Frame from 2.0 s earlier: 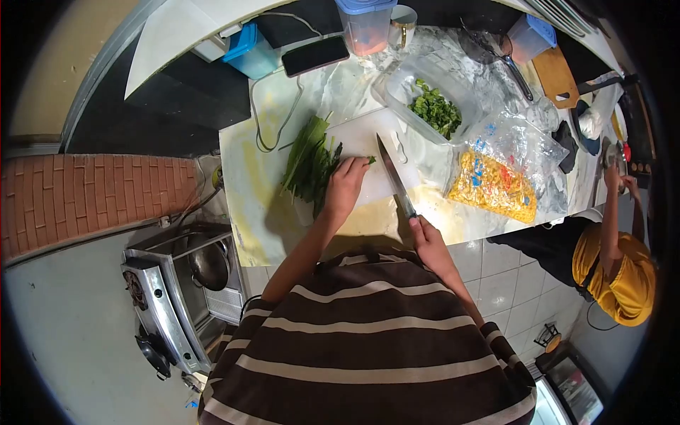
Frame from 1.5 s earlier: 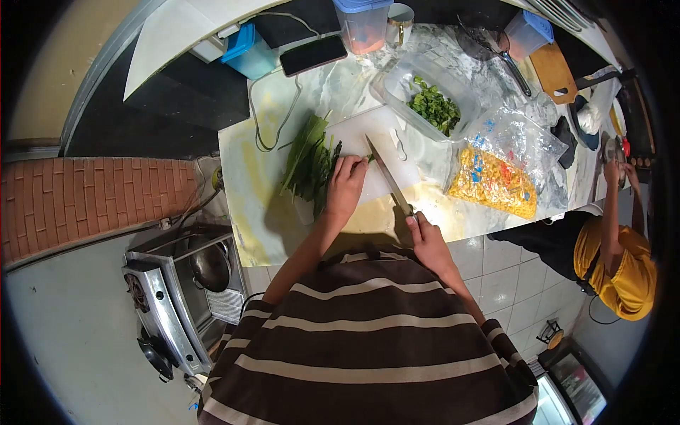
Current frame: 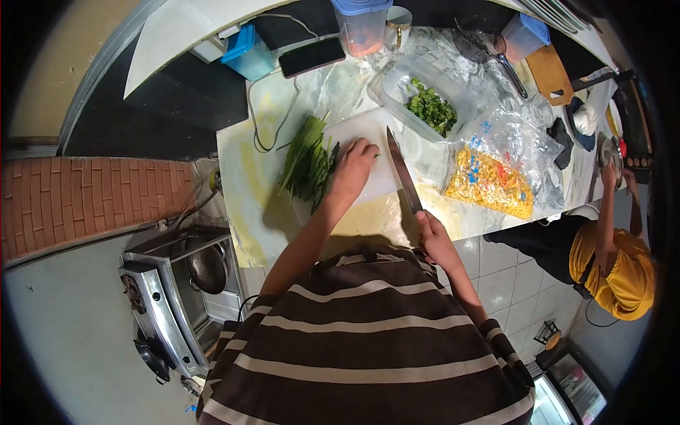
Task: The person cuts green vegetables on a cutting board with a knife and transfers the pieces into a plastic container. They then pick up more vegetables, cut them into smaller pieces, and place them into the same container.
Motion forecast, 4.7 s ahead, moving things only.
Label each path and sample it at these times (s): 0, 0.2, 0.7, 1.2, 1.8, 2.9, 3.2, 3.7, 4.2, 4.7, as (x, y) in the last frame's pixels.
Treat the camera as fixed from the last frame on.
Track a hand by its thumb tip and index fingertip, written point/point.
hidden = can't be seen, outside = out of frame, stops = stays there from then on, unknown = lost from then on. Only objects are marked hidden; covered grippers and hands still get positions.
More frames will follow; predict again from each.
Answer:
kitchen knife: (406, 177) (413, 178) (420, 187) (396, 183) (388, 187) (382, 182) (385, 182) (399, 186) (403, 192) (409, 190)
left hand: (378, 163)/(379, 150) (378, 150)/(380, 142) (398, 111)/(392, 92) (363, 174)/(362, 162) (366, 170)/(365, 166) (361, 172)/(358, 168) (360, 171)/(359, 166) (378, 167)/(379, 153) (394, 123)/(396, 119) (393, 115)/(393, 101)
right hand: (420, 212)/(413, 222) (425, 214)/(416, 226) (430, 224)/(420, 234) (409, 217)/(402, 230) (406, 224)/(414, 225) (404, 211)/(414, 210) (405, 212)/(417, 211) (413, 215)/(404, 226) (416, 220)/(408, 235) (422, 222)/(415, 239)

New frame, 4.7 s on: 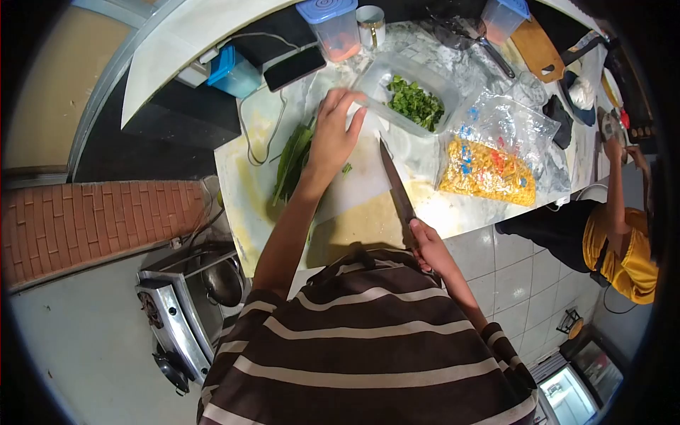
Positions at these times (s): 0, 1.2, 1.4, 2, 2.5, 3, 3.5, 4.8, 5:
kitchen knife: (398, 188) (374, 193) (373, 191) (372, 196) (370, 197) (368, 198) (367, 196) (378, 196) (376, 196)
left hand: (367, 114)/(365, 101) (343, 178)/(342, 176) (340, 177)/(339, 174) (341, 177)/(340, 173) (340, 176)/(339, 173) (340, 176)/(340, 174) (338, 176)/(339, 174) (348, 179)/(333, 161) (351, 179)/(335, 162)
right hand: (414, 220)/(410, 237) (398, 223)/(404, 223) (397, 223)/(406, 223) (393, 226)/(402, 228) (391, 227)/(400, 229) (389, 228)/(398, 231) (389, 223)/(401, 225) (399, 217)/(407, 237) (400, 217)/(408, 239)

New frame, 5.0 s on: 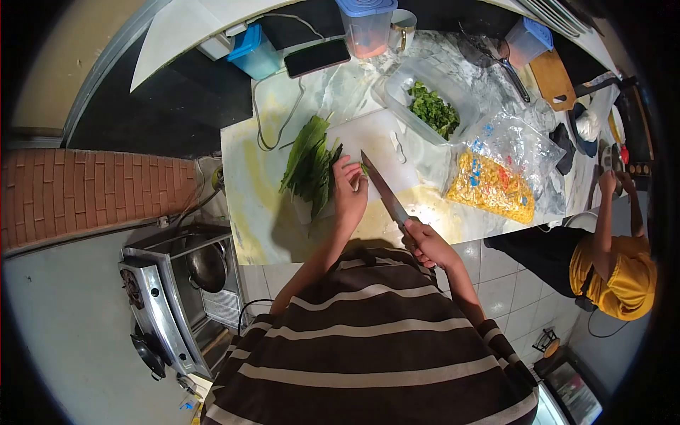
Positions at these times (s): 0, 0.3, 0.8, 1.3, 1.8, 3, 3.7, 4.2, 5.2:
kitchen knife: (388, 197) (385, 199) (468, 148) (450, 147) (388, 169) (407, 173) (413, 174) (413, 170) (409, 175)
folded green leaf: (363, 170) (362, 171) (456, 91) hidden hidden hidden hidden hidden hidden
green leaf with stem: hidden hidden hidden hidden (307, 199) (336, 158) (369, 157) (353, 146) (351, 166)
left hand: (363, 177)/(349, 157) (365, 177)/(351, 158) (461, 98)/(460, 79) (318, 152)/(313, 145) (323, 219)/(313, 213) (353, 152)/(346, 160) (366, 161)/(369, 150) (351, 159)/(355, 144) (360, 159)/(363, 158)
right hand: (409, 220)/(413, 242) (405, 222)/(411, 243) (475, 192)/(471, 196) (463, 195)/(458, 199) (412, 211)/(413, 221) (422, 210)/(417, 225) (423, 211)/(420, 225) (426, 209)/(423, 225) (422, 214)/(421, 229)

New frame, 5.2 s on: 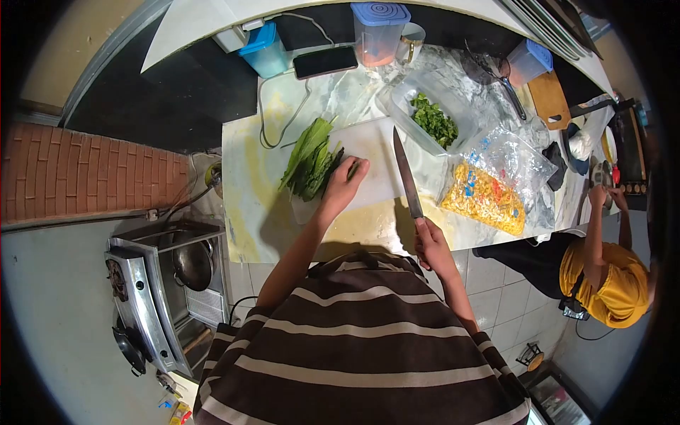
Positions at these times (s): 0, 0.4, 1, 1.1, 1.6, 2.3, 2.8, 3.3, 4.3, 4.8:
kitchen knife: (408, 181) (404, 182) (395, 189) (395, 190) (388, 199) (383, 188) (387, 196) (399, 187) (396, 183) (380, 183)
green leaf with stem: (353, 169) (367, 165) (370, 170) (372, 171) (368, 173) (366, 168) (360, 167) (361, 168) (361, 169) (362, 157)
left hand: (362, 162)/(364, 162) (371, 167)/(371, 152) (365, 174)/(370, 165) (369, 173)/(369, 166) (368, 177)/(367, 174) (366, 176)/(365, 172) (361, 173)/(360, 164) (372, 168)/(377, 161) (356, 177)/(356, 167) (356, 173)/(359, 160)
right hand: (419, 219)/(418, 234) (417, 220)/(414, 234) (408, 227)/(405, 241) (407, 227)/(405, 241) (402, 234)/(410, 236) (396, 221)/(407, 219) (403, 234)/(410, 233) (407, 222)/(399, 232) (406, 219)/(400, 231) (395, 219)/(403, 219)

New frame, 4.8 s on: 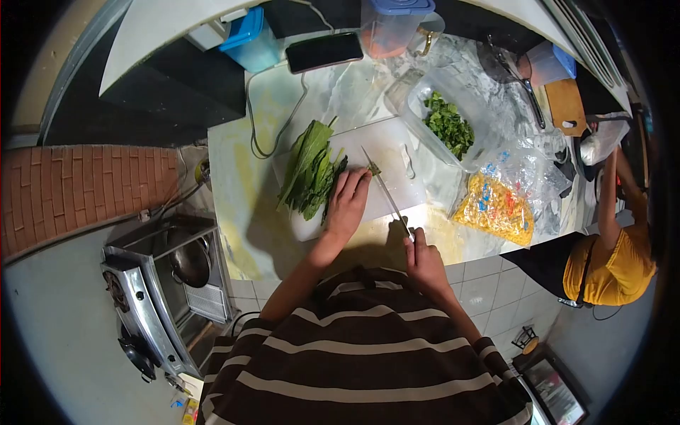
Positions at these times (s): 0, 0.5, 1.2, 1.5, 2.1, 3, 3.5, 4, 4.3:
kitchen knife: (390, 199) (387, 196) (399, 200) (414, 197) (421, 211) (387, 212) (383, 206) (390, 209) (415, 211)
green leaf with stem: (371, 170) (369, 171) hidden hidden hidden (362, 177) stops
left hand: (364, 188)/(368, 174) (365, 183)/(368, 175) (377, 184)/(376, 165) (381, 179)/(382, 170) (404, 144)/(407, 132) (356, 191)/(358, 180) (355, 190)/(360, 178) (358, 188)/(359, 177) (372, 175)/(371, 154)
right hand: (406, 241)/(414, 238) (405, 234)/(416, 233) (416, 245)/(418, 239) (425, 241)/(417, 242) (428, 254)/(418, 257) (403, 249)/(413, 247) (399, 243)/(409, 241) (403, 249)/(415, 248) (427, 255)/(432, 255)

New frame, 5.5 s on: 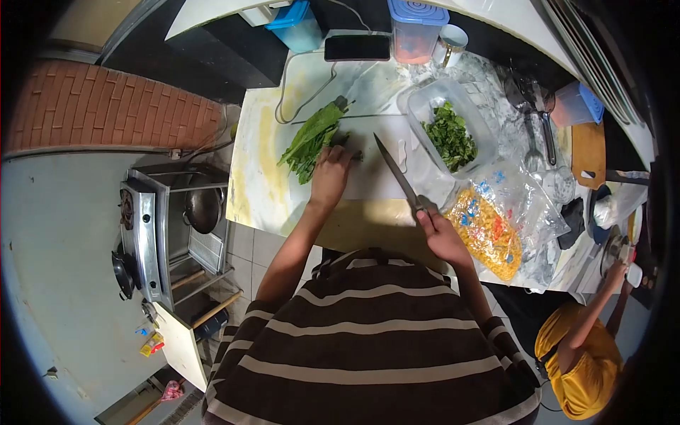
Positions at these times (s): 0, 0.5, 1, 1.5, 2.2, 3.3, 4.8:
kitchen knife: (404, 183) (401, 176) (393, 176) (388, 164) (412, 176) (416, 197) (393, 181)
green leaf with stem: (356, 156) (375, 147) (373, 146) (370, 144) hidden (365, 148) (374, 148)
left hand: (353, 163)/(351, 154) (372, 157)/(373, 153) (369, 157)/(371, 151) (368, 153)/(369, 148) (380, 143)/(383, 136) (366, 164)/(367, 153) (370, 155)/(367, 150)
right hand: (423, 212)/(424, 207) (417, 212)/(425, 208) (408, 210)/(418, 208) (401, 194)/(413, 187) (423, 213)/(430, 206) (424, 234)/(422, 227) (407, 217)/(418, 208)

